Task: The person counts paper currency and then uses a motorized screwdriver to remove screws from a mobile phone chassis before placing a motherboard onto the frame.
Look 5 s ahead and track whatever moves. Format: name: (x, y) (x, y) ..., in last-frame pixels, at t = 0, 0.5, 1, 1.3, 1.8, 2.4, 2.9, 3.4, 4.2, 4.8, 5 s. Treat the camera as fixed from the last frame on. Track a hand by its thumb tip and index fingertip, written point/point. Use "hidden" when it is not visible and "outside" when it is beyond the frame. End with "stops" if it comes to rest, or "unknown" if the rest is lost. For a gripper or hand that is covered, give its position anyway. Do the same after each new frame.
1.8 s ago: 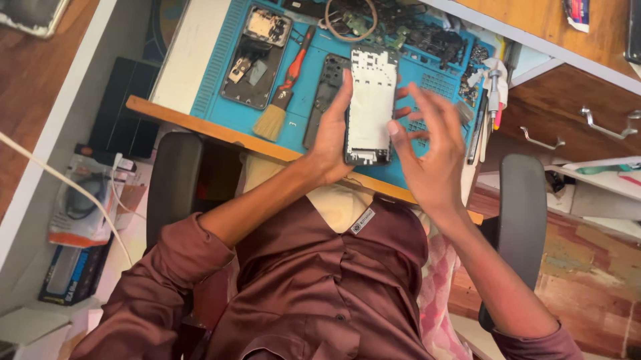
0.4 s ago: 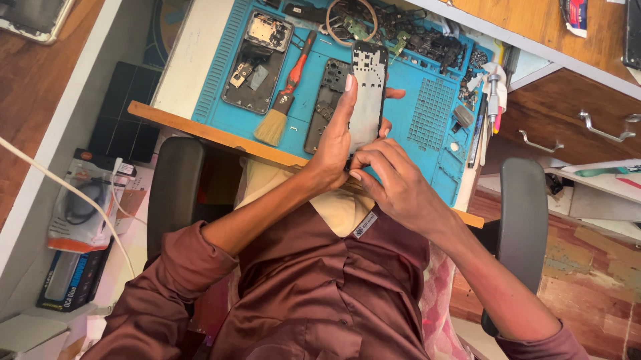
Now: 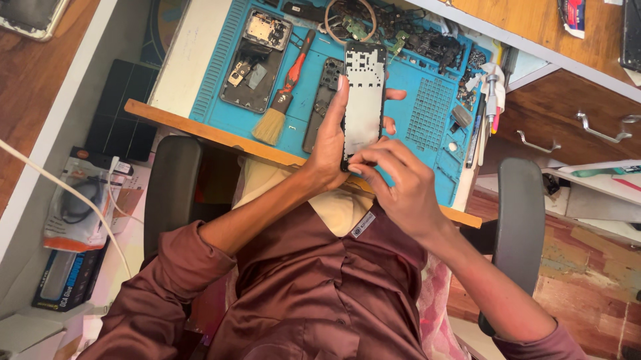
black phone chassis with silver plate: (364, 104) (359, 104) (357, 104) (360, 106) (359, 111) (366, 116) (365, 115) (360, 108) (351, 107) stops
left hand: (336, 78)/(388, 84) (331, 79)/(381, 78) (330, 80)/(379, 81) (333, 82)/(382, 84) (325, 77)/(386, 79) (337, 82)/(397, 86) (338, 79)/(396, 84) (326, 80)/(384, 77) (320, 83)/(368, 71) (319, 93)/(372, 83) (315, 97)/(367, 75)
right hand: (355, 167)/(359, 159) (348, 175)/(354, 165) (349, 175)/(352, 163) (361, 176)/(353, 166) (489, 124)/(480, 120) (543, 129)/(548, 127) (589, 117)/(589, 117) (427, 146)/(422, 140) (382, 154)/(389, 150) (387, 154)/(398, 150) (392, 155)/(401, 151)

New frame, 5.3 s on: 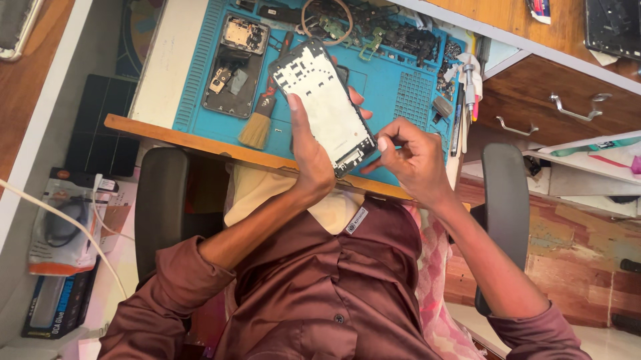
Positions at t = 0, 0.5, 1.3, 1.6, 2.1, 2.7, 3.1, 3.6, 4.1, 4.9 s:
black phone chassis with silver plate: (322, 108) (311, 102) (322, 104) (322, 104) (320, 102) (325, 102) (329, 108) (337, 112) (333, 113) (332, 109)
left hand: (282, 98)/(330, 64) (268, 85)/(320, 58) (278, 84)/(339, 65) (281, 84)/(334, 64) (289, 88)/(332, 75) (292, 86)/(344, 71) (288, 83)/(350, 70) (292, 81)/(363, 73) (294, 83)/(355, 76) (296, 82)/(350, 75)
right hand: (379, 139)/(379, 146) (514, 95)/(498, 110) (534, 106)/(545, 99) (401, 138)/(400, 129) (333, 177)/(337, 168) (335, 177)/(340, 167) (495, 95)/(497, 102) (555, 109)/(559, 106) (460, 120)/(461, 122) (337, 178)/(341, 169)

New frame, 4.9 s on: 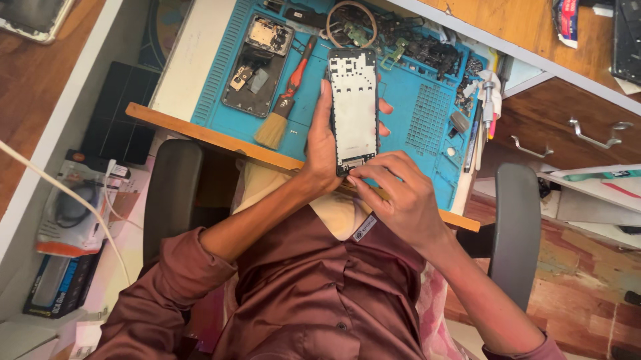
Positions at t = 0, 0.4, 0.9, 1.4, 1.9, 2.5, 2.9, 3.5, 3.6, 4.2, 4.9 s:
black phone chassis with silver plate: (354, 111) (359, 113) (361, 114) (358, 113) (356, 115) (356, 116) (352, 115) (356, 115) (356, 116) (356, 118) (368, 122)
left hand: (320, 82)/(374, 79) (327, 82)/(379, 81) (329, 83)/(383, 82) (320, 81)/(381, 82) (319, 81)/(385, 81) (320, 79)/(380, 81) (317, 81)/(374, 80) (320, 80)/(380, 83) (321, 80)/(383, 82) (322, 81)/(386, 85) (340, 83)/(395, 97)
right hand: (353, 180)/(358, 172) (356, 181)/(358, 169) (364, 179)/(358, 168) (380, 169)/(381, 167) (587, 124)/(584, 127) (400, 170)/(403, 153) (374, 178)/(380, 169) (409, 154)/(413, 149) (459, 132)/(462, 129) (553, 131)/(558, 140) (479, 127)/(488, 107)

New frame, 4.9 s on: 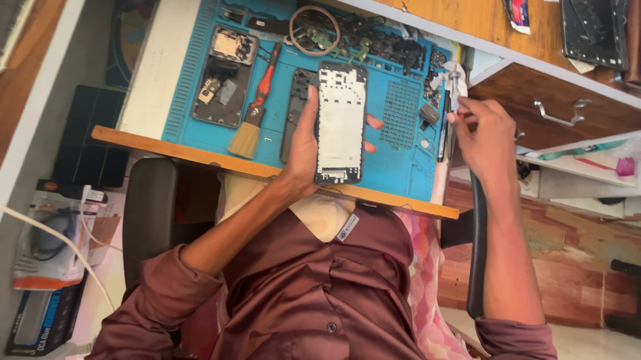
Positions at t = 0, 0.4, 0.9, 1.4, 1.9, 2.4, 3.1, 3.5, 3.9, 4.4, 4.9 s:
black phone chassis with silver plate: (340, 123) (334, 119) (343, 118) (345, 123) (343, 122) (351, 130) (354, 120) (332, 112) (254, 81) (230, 67) (232, 68)
blue motorized screwdriver: hidden hidden outside outside outside (412, 126) (423, 141) (398, 155) (370, 188) (358, 205) (357, 205)
left hand: (309, 88)/(365, 95) (300, 87)/(355, 92) (314, 85)/(363, 88) (316, 89)/(364, 96) (315, 87)/(363, 94) (328, 99)/(360, 87) (359, 128)/(386, 125) (371, 146)/(357, 90) (268, 71)/(289, 42) (233, 53)/(262, 17) (236, 51)/(270, 24)
right hand: (453, 116)/(460, 96) (432, 110)/(442, 136) outside outside outside (374, 122)/(390, 95) (410, 124)/(413, 107) (380, 142)/(384, 133) (347, 178)/(343, 142) (339, 198)/(319, 150) (346, 194)/(322, 147)

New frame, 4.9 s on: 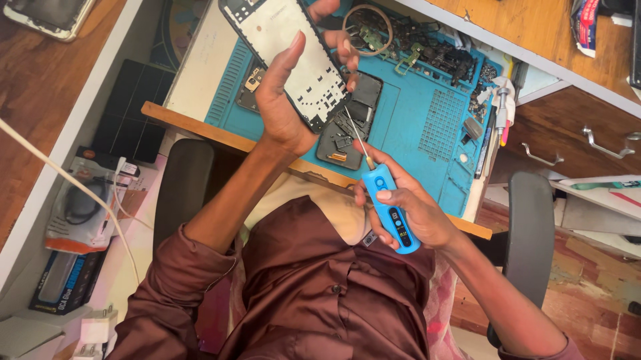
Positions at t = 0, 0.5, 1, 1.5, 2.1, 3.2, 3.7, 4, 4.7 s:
black phone chassis with silver plate: (286, 54) (290, 56) (287, 56) (289, 58) (300, 57) (324, 65) (314, 65) (312, 64) (325, 72)
blue motorized screwdriver: (390, 206) (392, 205) (394, 202) (393, 200) (413, 194) (404, 194) (389, 200) (389, 200) (396, 193)
left hand: (295, 37)/(330, 14) (297, 38)/(334, 18) (289, 35)/(329, 14) (280, 30)/(326, 10) (277, 24)/(346, 19) (275, 22)/(357, 17) (263, 32)/(350, 21) (260, 38)/(346, 27) (270, 38)/(353, 14)
right hand: (380, 194)/(357, 144) (383, 192)/(359, 144) (384, 188)/(363, 138) (381, 188)/(366, 136) (393, 189)/(380, 139) (384, 188)/(371, 145) (372, 190)/(366, 143) (370, 188)/(366, 142) (378, 183)/(376, 134)

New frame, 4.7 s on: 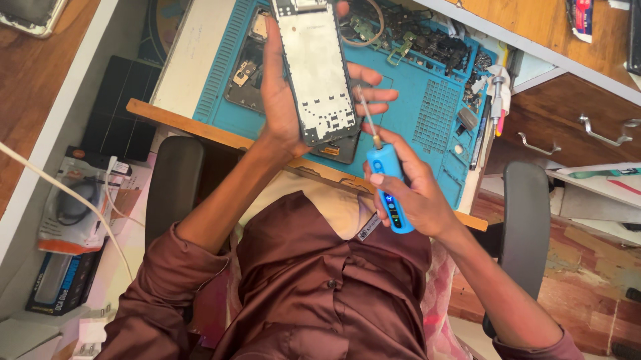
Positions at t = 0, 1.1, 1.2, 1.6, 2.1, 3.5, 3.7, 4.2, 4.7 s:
black phone chassis with silver plate: (316, 65) (309, 60) (310, 61) (319, 68) (330, 75) (348, 93) (351, 97) (360, 109) (357, 103)
blue motorized screwdriver: (390, 187) (395, 190) (394, 189) (390, 188) (389, 184) (398, 176) (400, 173) (405, 170) (401, 174)
left hand: (258, 30)/(343, 5) (249, 16)/(339, 3) (250, 18)/(338, 1) (265, 29)/(356, 13) (280, 37)/(369, 48) (338, 63)/(389, 75) (347, 73)/(394, 79) (364, 97)/(400, 79) (363, 95)/(386, 47)
right hand: (372, 177)/(369, 128) (375, 183)/(360, 141) (375, 182)/(361, 139) (373, 177)/(367, 133) (372, 173)/(374, 129) (381, 162)/(380, 140) (384, 160)/(383, 136) (387, 157)/(390, 128) (381, 162)/(390, 122)

